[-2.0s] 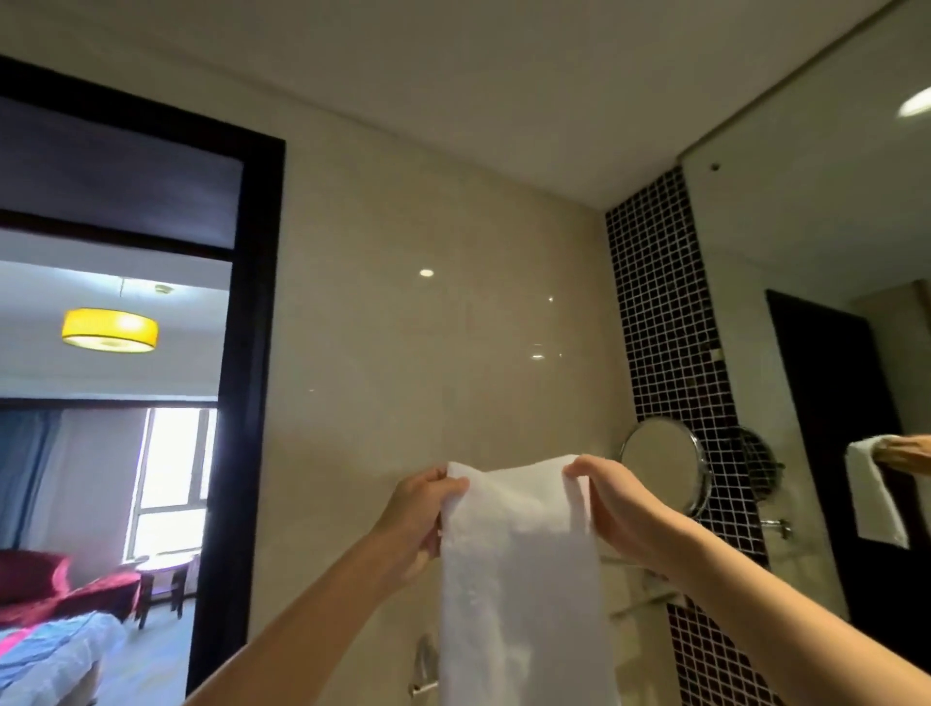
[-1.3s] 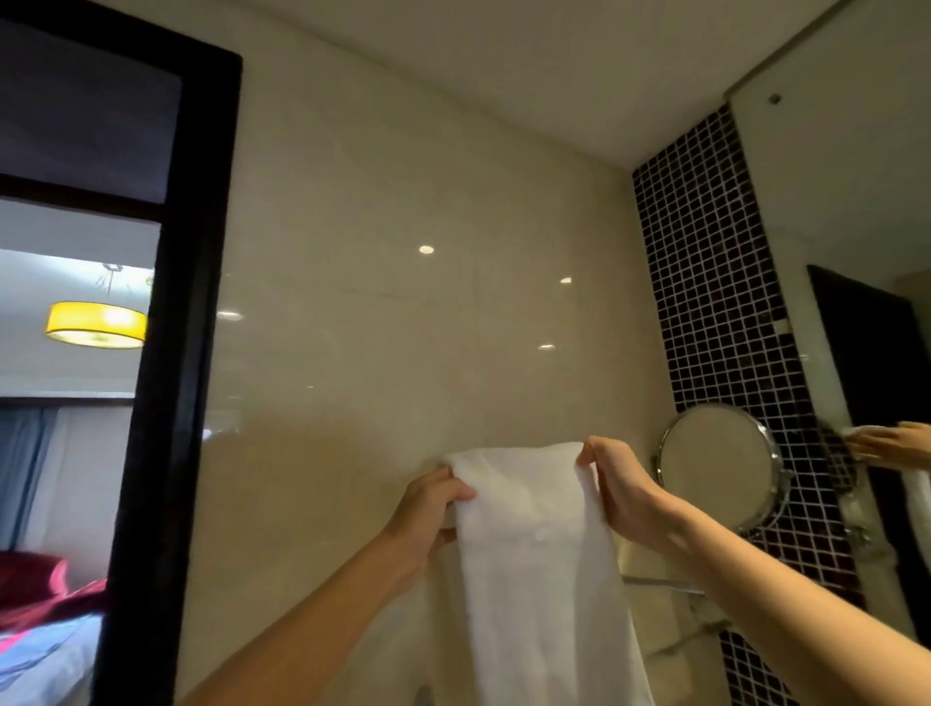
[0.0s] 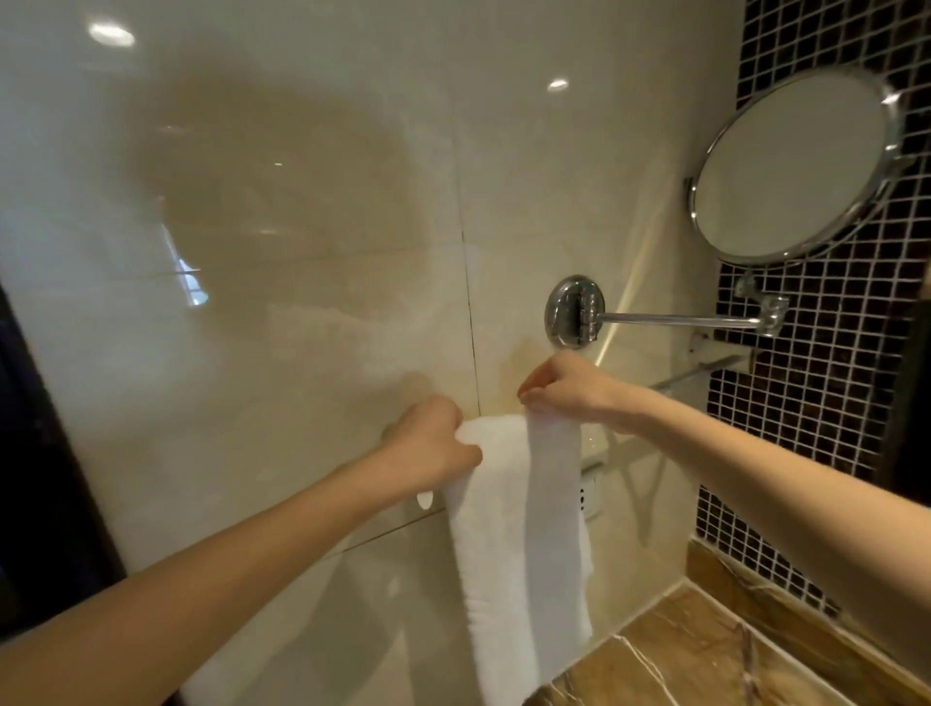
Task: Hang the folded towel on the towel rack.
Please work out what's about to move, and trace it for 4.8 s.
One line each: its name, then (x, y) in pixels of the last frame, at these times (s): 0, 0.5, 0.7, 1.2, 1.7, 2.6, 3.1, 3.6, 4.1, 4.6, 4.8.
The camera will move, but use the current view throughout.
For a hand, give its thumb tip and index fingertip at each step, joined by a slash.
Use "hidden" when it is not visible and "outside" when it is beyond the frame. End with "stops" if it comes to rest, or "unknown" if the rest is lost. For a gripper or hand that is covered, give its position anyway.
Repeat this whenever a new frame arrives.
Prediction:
white folded towel: (519, 550) (531, 575) (540, 588) (517, 576) (532, 544) (524, 537) (521, 533) (523, 540) stops
left hand: (466, 450)/(452, 448) (492, 440)/(473, 448) (493, 438)/(475, 446) (501, 493)/(508, 460) outside/(502, 696) outside outside outside outside outside outside
right hand: (527, 400)/(523, 405) (500, 424)/(518, 447) (501, 427)/(513, 444) (529, 442)/(522, 422) (597, 586)/(606, 542) (598, 649)/(592, 651) (591, 651)/(586, 647) (592, 648)/(581, 635) (607, 662)/(594, 637) (603, 666)/(595, 673) (615, 687)/(607, 695)

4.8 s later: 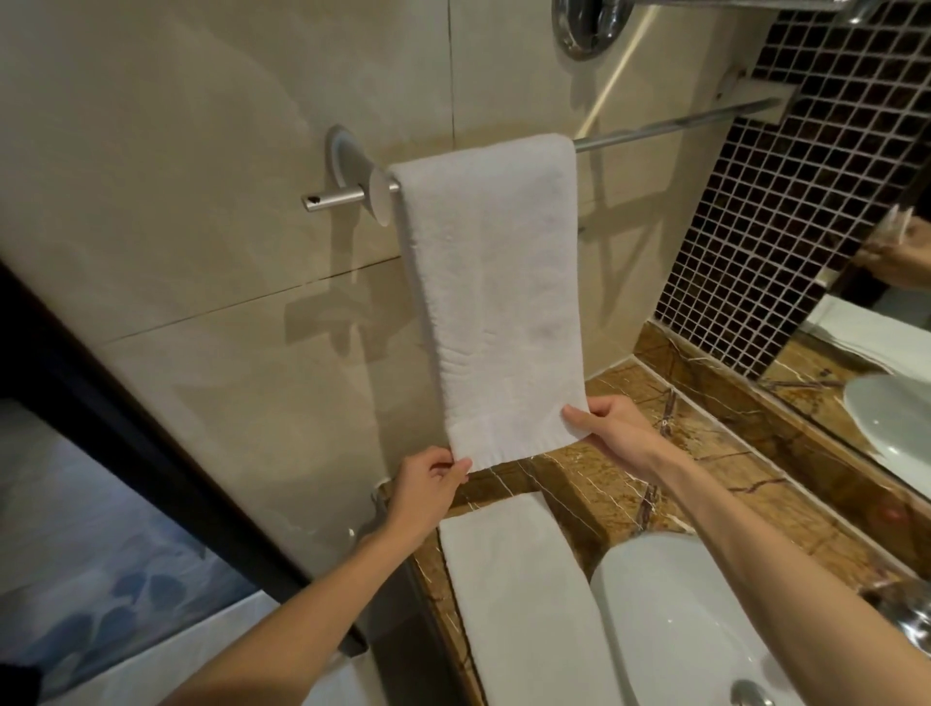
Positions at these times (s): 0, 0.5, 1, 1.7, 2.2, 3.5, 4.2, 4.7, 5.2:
white folded towel: (499, 296) (498, 297) (498, 297) (499, 298) (494, 312) (501, 301) (564, 277) (629, 251) (668, 236)
left hand: (467, 460)/(467, 469) (479, 464)/(458, 460) (473, 462)/(465, 467) (469, 456)/(463, 466) (470, 453)/(466, 465) (478, 437)/(470, 451) (527, 394)/(521, 405) (585, 365)/(576, 375) (619, 352)/(609, 364)
right hand: (562, 415)/(553, 422) (567, 415)/(560, 411) (562, 417)/(556, 408) (554, 409)/(551, 398) (514, 211)/(508, 156) (479, 155)/(467, 154) (576, 138)/(562, 138) (669, 114)/(646, 119) (720, 104)/(698, 114)

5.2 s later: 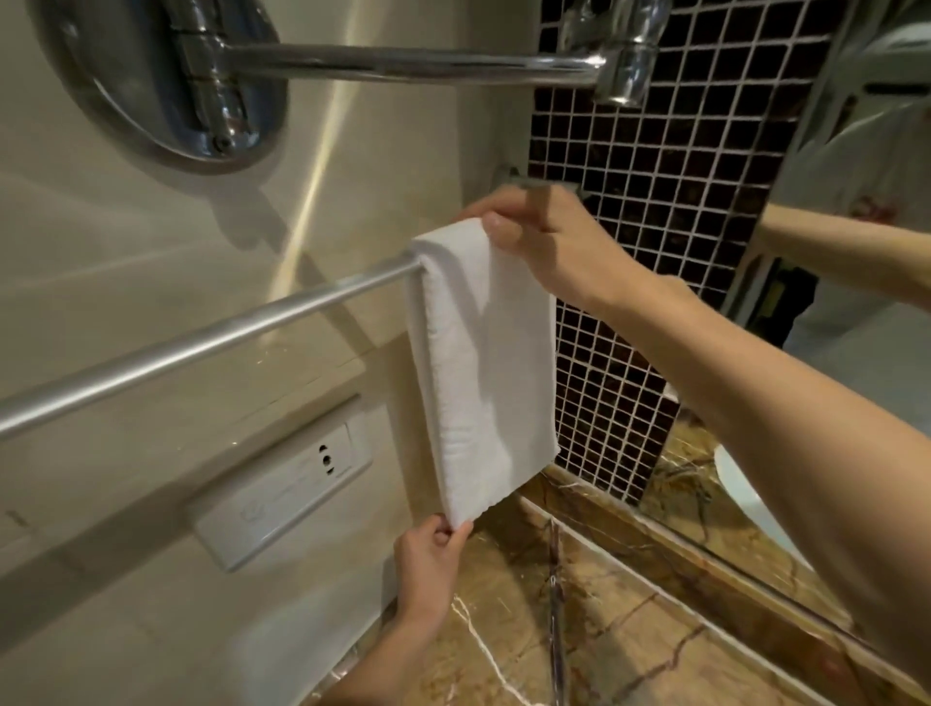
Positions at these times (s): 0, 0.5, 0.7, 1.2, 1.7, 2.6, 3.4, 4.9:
white folded towel: (487, 367) (493, 358) (494, 361) (514, 397) stops
left hand: (469, 520)/(460, 543) (475, 510)/(466, 535) (475, 512)/(466, 536) (449, 592)/(413, 533) outside outside outside unknown
right hand: (485, 217)/(465, 229) (497, 218)/(468, 231) (496, 217)/(467, 235) (502, 360)/(496, 284) outside/(483, 654) outside outside outside

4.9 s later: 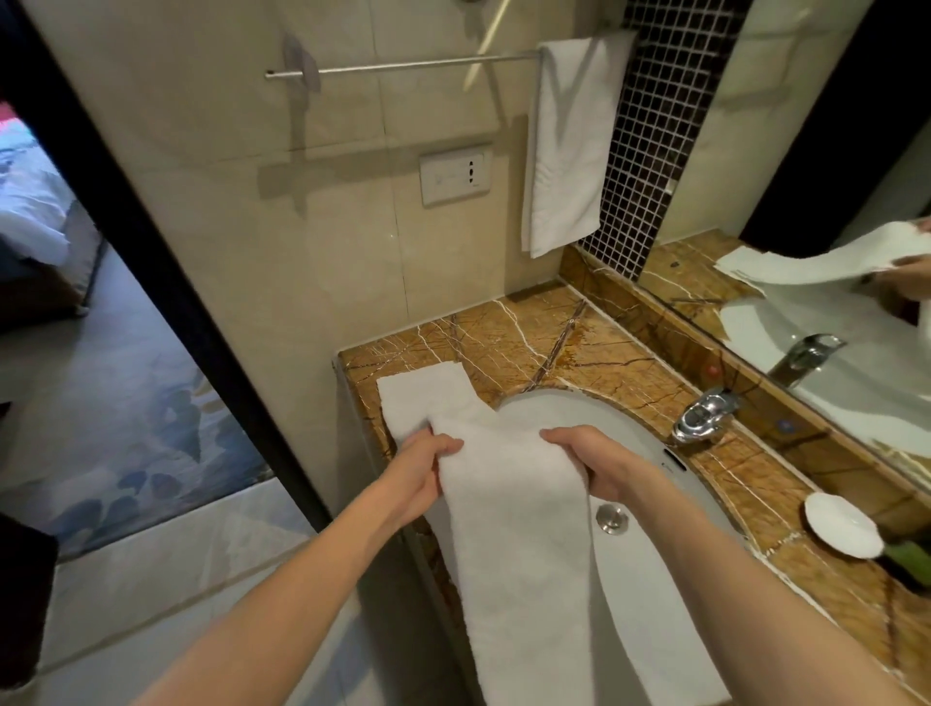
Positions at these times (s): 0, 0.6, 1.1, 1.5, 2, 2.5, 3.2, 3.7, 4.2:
white folded towel: (516, 539) (460, 333) (427, 195) (427, 46) outside outside (426, 101) (426, 130) (423, 192)
left hand: (466, 444)/(465, 419) (376, 244)/(390, 223) outside outside outside outside (341, 42)/(345, 27) (349, 68)/(361, 64) (373, 71)/(371, 63)
right hand: (540, 435)/(529, 449) (512, 196)/(488, 224) outside outside outside outside (444, 14)/(445, 20) (445, 50)/(448, 38) (395, 52)/(401, 67)

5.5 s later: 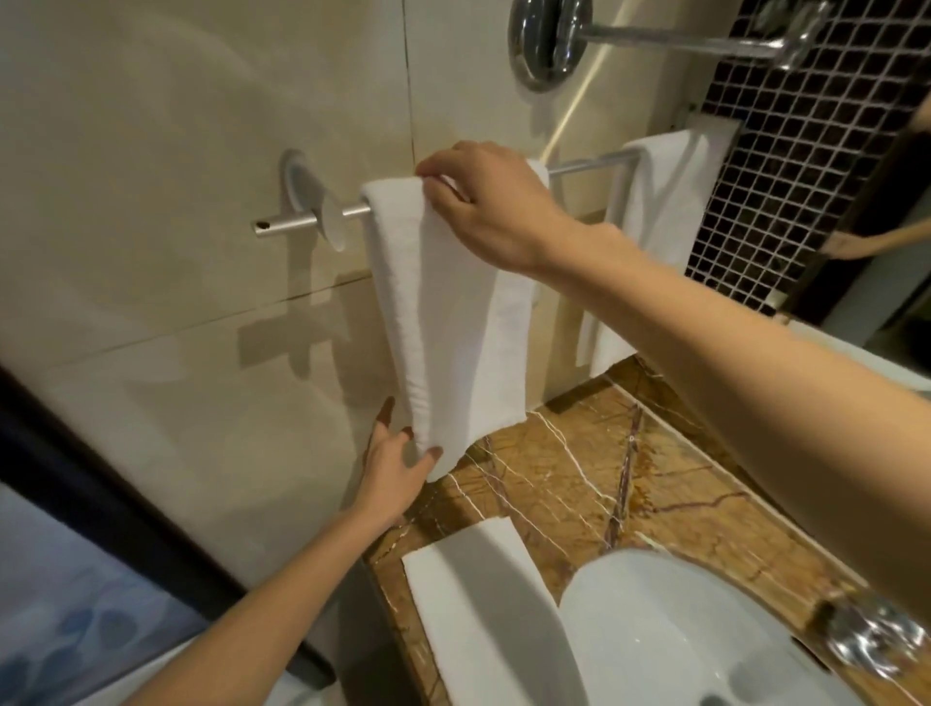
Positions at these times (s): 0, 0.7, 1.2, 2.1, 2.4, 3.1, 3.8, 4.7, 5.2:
white folded towel: (454, 320) (460, 292) (465, 285) (465, 288) (461, 288) (460, 280) (460, 285) (456, 296) (456, 325)
left hand: (440, 449)/(426, 439) (429, 431)/(423, 456) (438, 457)/(427, 450) (439, 471)/(429, 468) (439, 469)/(431, 466) (419, 462)/(404, 452) (420, 467)/(418, 461) (429, 470)/(423, 461) (432, 473)/(426, 461)
right hand: (430, 174)/(421, 172) (516, 403)/(508, 378) (502, 414)/(503, 402) (513, 421)/(511, 416) (506, 419)/(506, 418) (503, 414)/(504, 409) (518, 434)/(521, 415) (534, 368)/(534, 345) (421, 176)/(416, 144)

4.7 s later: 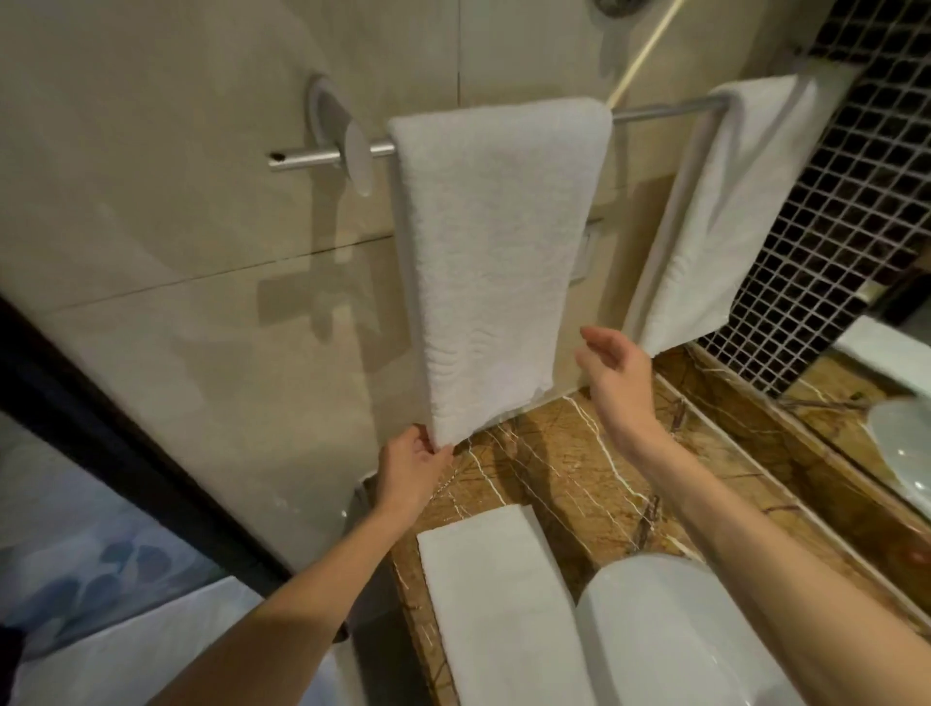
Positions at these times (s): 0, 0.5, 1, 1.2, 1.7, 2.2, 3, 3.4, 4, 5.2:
white folded towel: (495, 265) (493, 301) (498, 295) (497, 292) (526, 280) (571, 267) (595, 261) stops
left hand: (451, 450)/(445, 440) (454, 452)/(449, 440) (459, 455)/(451, 445) (463, 449)/(454, 441) (490, 431)/(482, 420) (525, 411)/(522, 395) (540, 397)/(534, 384) (525, 438)/(514, 394) (445, 612)/(442, 550) outside
right hand: (575, 351)/(577, 325) (466, 110)/(462, 73) (450, 113)/(454, 134) (458, 113)/(462, 135) (512, 101)/(499, 118) (585, 91)/(583, 123) (620, 96)/(610, 131) (604, 250)/(622, 194) (543, 631)/(539, 556) outside

